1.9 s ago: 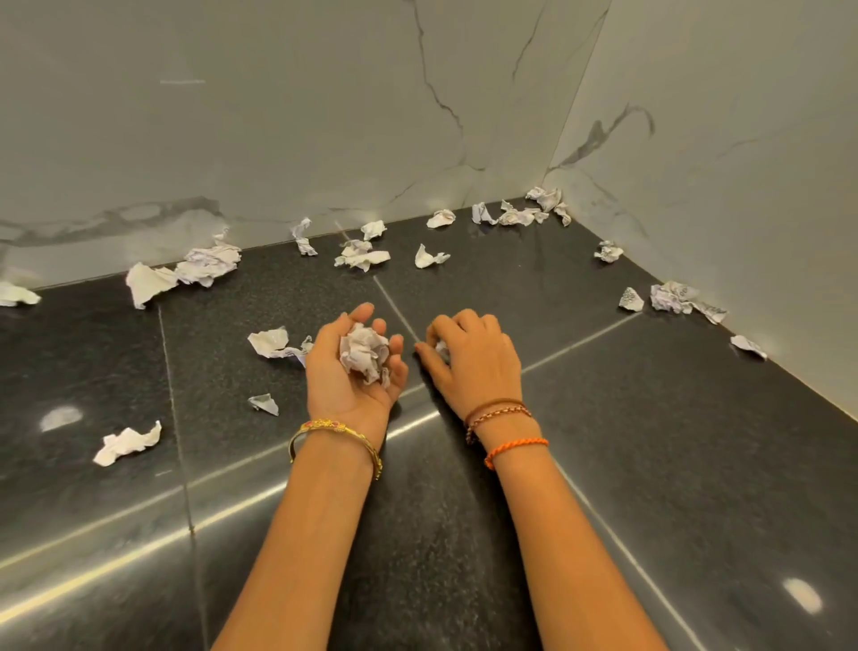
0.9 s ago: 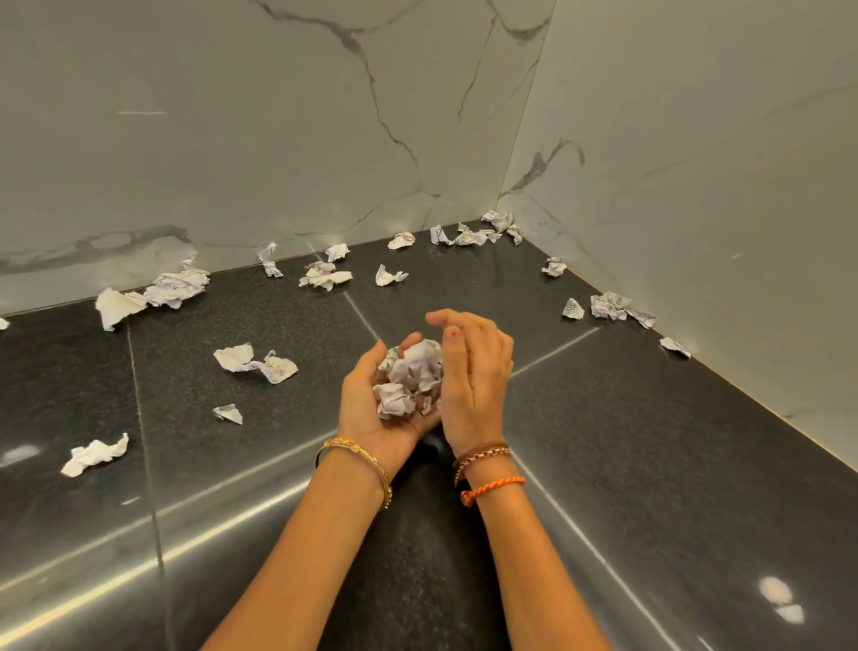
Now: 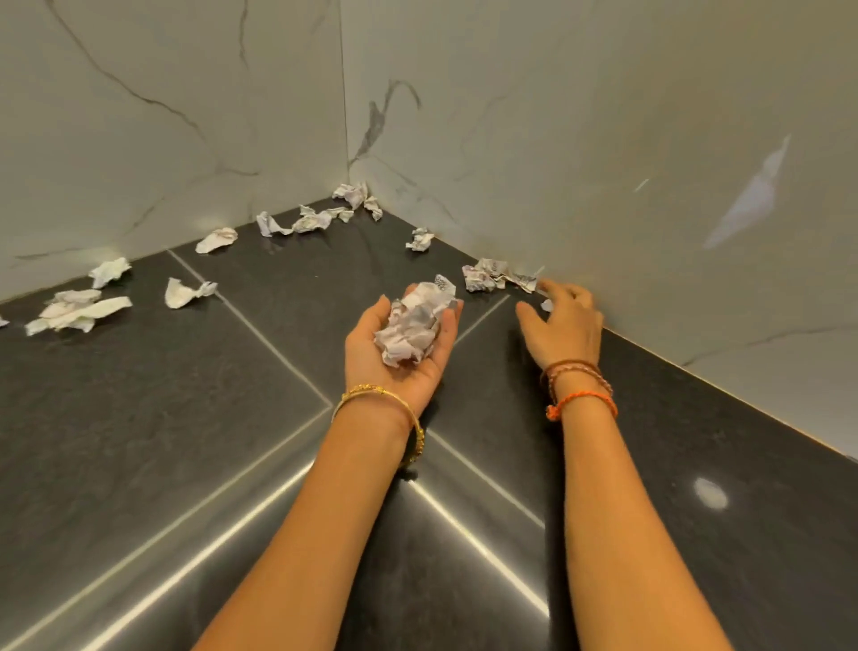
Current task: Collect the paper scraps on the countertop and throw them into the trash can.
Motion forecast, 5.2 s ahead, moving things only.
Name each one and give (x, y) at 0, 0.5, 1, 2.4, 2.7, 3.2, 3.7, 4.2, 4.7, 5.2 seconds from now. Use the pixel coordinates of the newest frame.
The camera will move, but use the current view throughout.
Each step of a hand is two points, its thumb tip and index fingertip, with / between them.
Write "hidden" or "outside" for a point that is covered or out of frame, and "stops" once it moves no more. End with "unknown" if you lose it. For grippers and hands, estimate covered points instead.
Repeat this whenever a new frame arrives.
bunch of crumpled paper scraps: (413, 325) (396, 322) (394, 330) (377, 334) (368, 335) (350, 322) (285, 268) (255, 265) (257, 260) (235, 263)
small flat paper scrap: (547, 305) (440, 282) hidden hidden hidden hidden hidden hidden hidden hidden
small crumpled paper ball: (420, 240) (420, 240) (420, 240) (420, 240) (420, 240) (420, 240) (371, 241) (249, 245) (246, 237) hidden
left hand: (396, 291)/(433, 279) (375, 286)/(403, 273) (375, 286)/(400, 274) (359, 283)/(390, 268) (352, 275)/(382, 259) (333, 282)/(332, 266) (266, 231)/(285, 224) (236, 223)/(259, 212) (243, 226)/(262, 215) (219, 230)/(223, 221)
right hand: (525, 300)/(541, 280) (438, 276)/(452, 251) (478, 254)/(490, 237) (365, 261)/(337, 269) (354, 268)/(325, 245) (411, 256)/(412, 242) (379, 240)/(367, 235) (240, 246)/(249, 247) (241, 258)/(257, 194) (278, 242)/(271, 236)

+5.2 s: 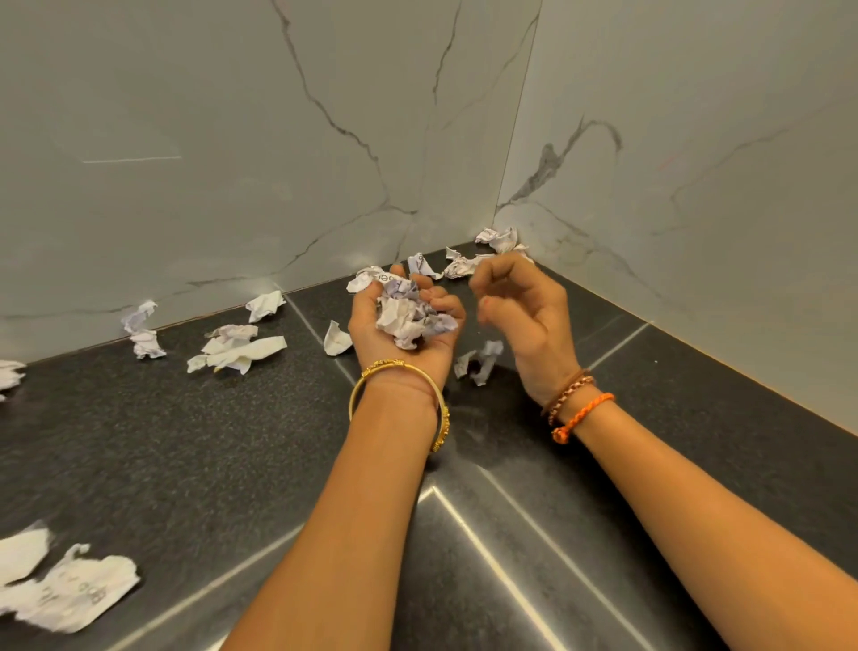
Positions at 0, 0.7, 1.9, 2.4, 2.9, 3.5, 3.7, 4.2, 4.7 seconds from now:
bunch of crumpled paper scraps: (409, 313) (403, 309) (430, 316) (428, 275) (430, 267) (432, 268) (434, 268) (412, 260) (422, 266)
crumpled paper wad: (500, 240) (500, 240) (500, 240) (500, 240) (469, 244) (464, 248) (472, 201) hidden hidden
left hand: (392, 272)/(413, 265) (384, 269)/(402, 264) (413, 263)/(437, 278) (415, 232)/(432, 245) (415, 225)/(437, 245) (418, 228)/(439, 245) (419, 226)/(438, 235) (392, 213)/(428, 209) (408, 222)/(424, 236)
right hand: (477, 296)/(471, 289) (499, 329)/(496, 322) (488, 282)/(480, 248) (464, 271)/(463, 217) (466, 250)/(480, 239) (464, 248)/(477, 245) (470, 206)/(471, 215) (422, 236)/(393, 214) (485, 213)/(476, 206)

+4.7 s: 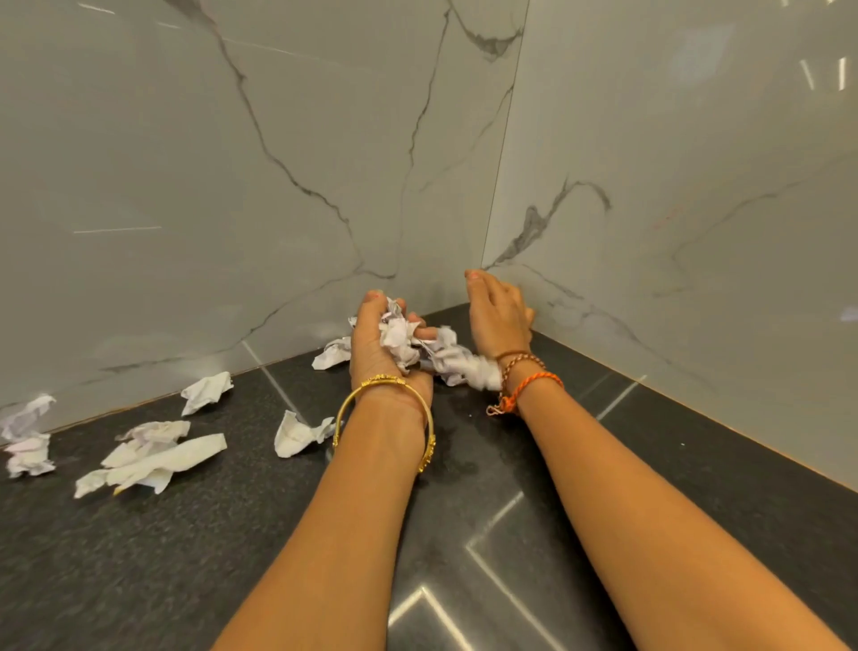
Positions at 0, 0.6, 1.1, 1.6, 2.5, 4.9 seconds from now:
bunch of crumpled paper scraps: (401, 338) (390, 329) (304, 553) outside outside hidden
twisted paper scrap: hidden (451, 362) (477, 526) hidden hidden hidden
left hand: (384, 289)/(403, 304) (378, 272)/(386, 282) (300, 426)/(305, 424) (381, 580)/(405, 535) (202, 526)/outside unknown
right hand: (470, 277)/(460, 270) (444, 314)/(414, 342) (473, 457)/(510, 510) (403, 642)/outside (473, 497)/(431, 451) unknown

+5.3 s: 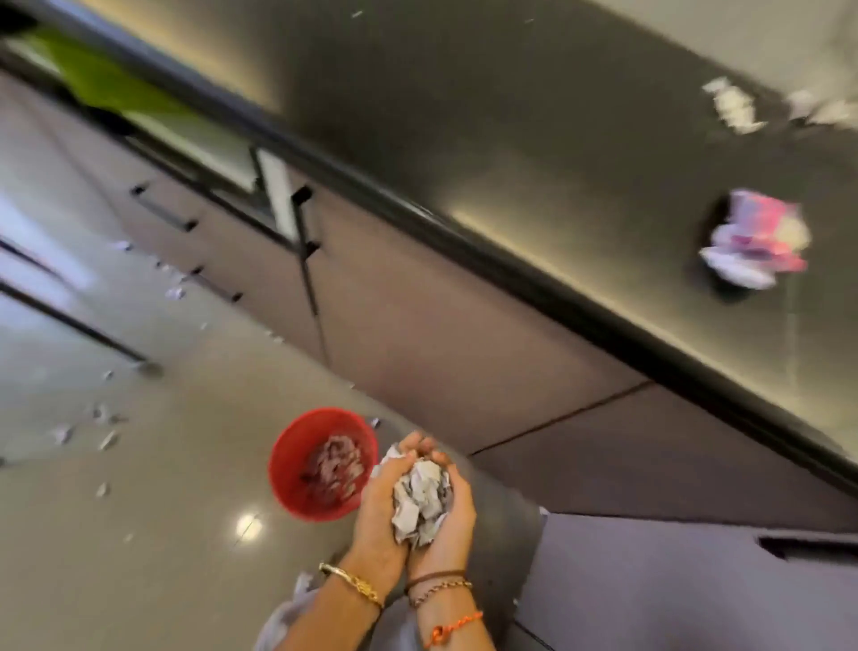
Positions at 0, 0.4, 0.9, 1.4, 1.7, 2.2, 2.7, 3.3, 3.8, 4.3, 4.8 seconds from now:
bunch of crumpled paper scraps: hidden (331, 479) (312, 455) hidden hidden hidden hidden hidden hidden hidden hidden
pink and purple wrapper: (760, 236) (760, 236) (760, 236) (760, 236) (760, 236) (760, 236) (853, 184) (757, 170) (757, 179) (748, 180) (738, 126)
narrow white paper scrap: hidden hidden hidden hidden hidden hidden (814, 176) (811, 297) (811, 297) (835, 144) hidden

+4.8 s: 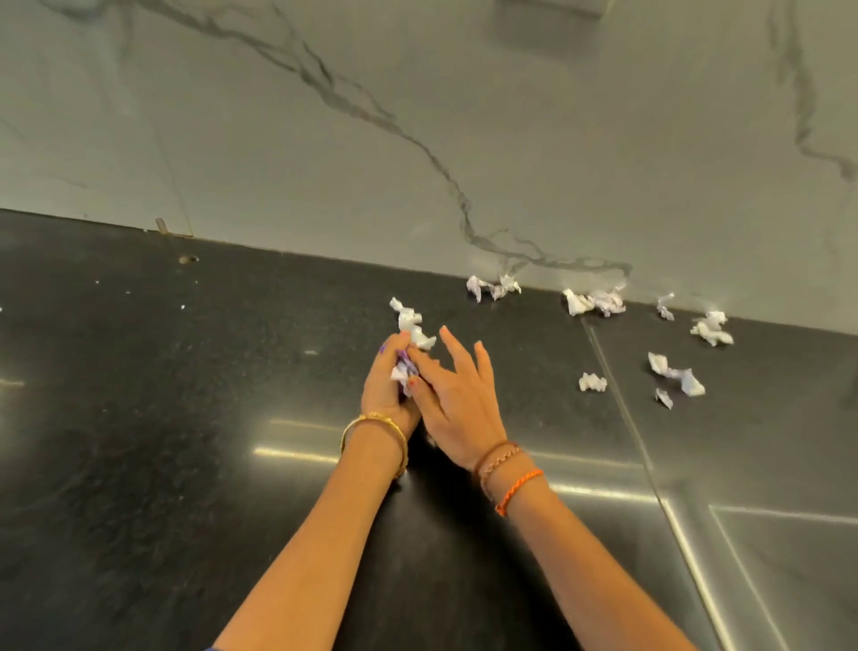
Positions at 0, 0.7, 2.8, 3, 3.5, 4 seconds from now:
pink and purple wrapper: (406, 369) (373, 318) (444, 300) (482, 313) (560, 346) (587, 357)
long crumpled paper scrap: (412, 323) (399, 309) hidden hidden hidden hidden
twisted paper scrap: (493, 286) (493, 286) (435, 282) hidden hidden hidden
two-lobed paper scrap: (676, 373) (676, 373) (676, 373) (676, 373) (632, 356) (630, 336)
tiny paper scrap: (664, 397) (664, 397) (664, 397) (664, 397) (651, 380) (637, 362)
left hand: (408, 330)/(419, 331) (367, 283)/(377, 286) (436, 264)/(448, 266) (483, 277)/(484, 279) (552, 311)/(562, 315) (604, 322)/(591, 318)
right hand: (410, 378)/(398, 341) (405, 315)/(396, 309) (468, 281)/(471, 258) (574, 351)/(588, 330) (624, 366)/(642, 349) (644, 321)/(642, 334)

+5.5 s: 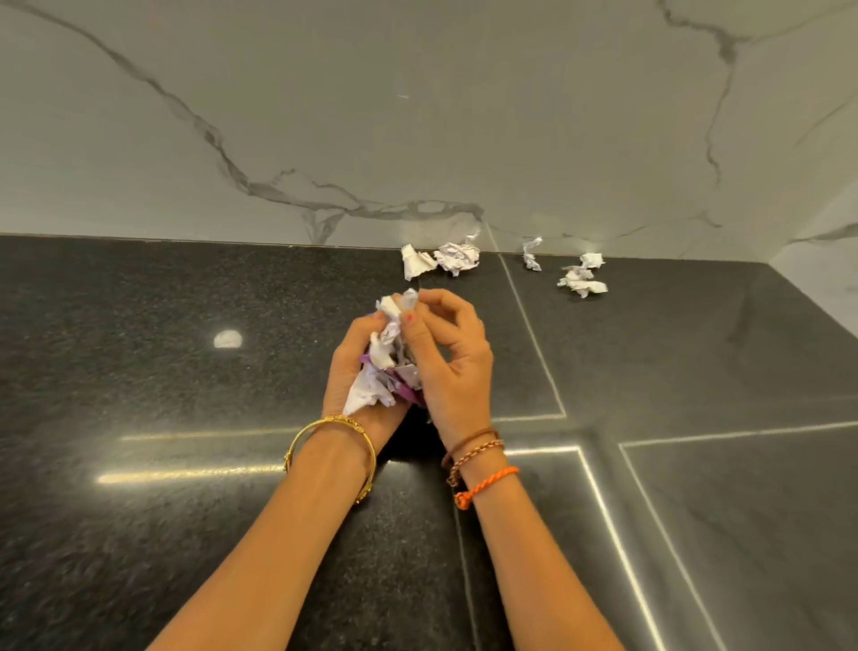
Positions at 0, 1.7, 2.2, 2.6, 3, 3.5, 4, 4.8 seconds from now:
pink and purple wrapper: (389, 376) hidden hidden (363, 278) (373, 283) (404, 293) (458, 309) (430, 301)
large crumpled printed paper scrap: (457, 256) (431, 255) (406, 248) (385, 243) (401, 247) hidden hidden hidden
folded white paper scrap: (417, 262) hidden hidden hidden (438, 234) hidden hidden hidden
layered crumpled paper scrap: (582, 282) (582, 282) (582, 282) (582, 282) (582, 282) (582, 282) (560, 265) hidden
right hand: (407, 311)/(396, 294) (426, 223)/(418, 219) unknown

